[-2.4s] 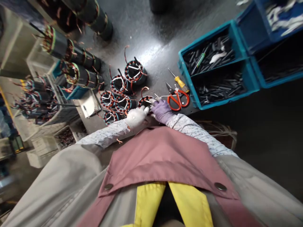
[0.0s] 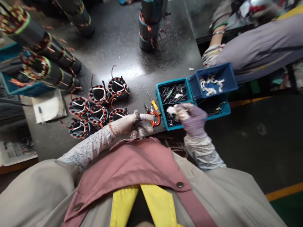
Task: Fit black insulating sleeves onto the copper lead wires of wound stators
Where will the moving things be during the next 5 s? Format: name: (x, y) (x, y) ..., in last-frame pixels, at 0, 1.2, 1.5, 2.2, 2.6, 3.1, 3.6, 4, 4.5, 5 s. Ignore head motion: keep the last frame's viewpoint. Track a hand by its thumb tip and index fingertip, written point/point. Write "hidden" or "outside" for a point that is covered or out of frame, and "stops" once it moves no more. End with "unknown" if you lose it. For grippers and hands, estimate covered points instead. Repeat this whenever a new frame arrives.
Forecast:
black and green pen: (169, 95) (152, 110) (147, 115) (99, 114) (124, 117) (123, 93) (103, 88) (83, 98) (92, 114) (86, 106)
left hand: (144, 108)/(154, 123) (100, 118)/(105, 115) (134, 134)/(135, 121) (78, 147)/(95, 145) (64, 142)/(78, 139) (69, 143)/(75, 141) (67, 145)/(70, 142) (68, 149)/(69, 146) (67, 151)/(68, 149) (69, 155)/(68, 152)
right hand: (180, 106)/(177, 106) (174, 96)/(174, 95) (149, 113)/(152, 111) (99, 109)/(112, 113) (124, 120)/(129, 119) (123, 95)/(127, 95) (102, 91)/(108, 91) (86, 105)/(93, 104) (92, 114)/(98, 113) (87, 107)/(90, 105)

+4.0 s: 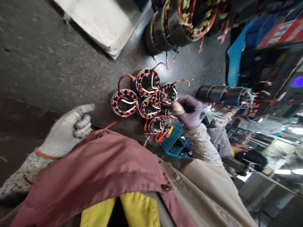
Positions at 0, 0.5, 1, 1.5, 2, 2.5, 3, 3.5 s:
black and green pen: (186, 107) (161, 112) (152, 87) (135, 107) (174, 121) (175, 151) (195, 146) (196, 141)
left hand: (87, 110)/(94, 110) (81, 111)/(87, 111) (73, 115)/(77, 111) (76, 115)/(82, 111) (109, 129)/(113, 113) (169, 127)/(170, 116) (153, 62)/(141, 53) (116, 114)/(119, 103)
right hand: (168, 101)/(171, 106) (155, 105)/(158, 109) (148, 85)/(152, 86) (127, 106)/(133, 108) (148, 113)/(153, 116) (180, 146)/(172, 146) (189, 143)/(190, 139) (168, 134)/(173, 125)

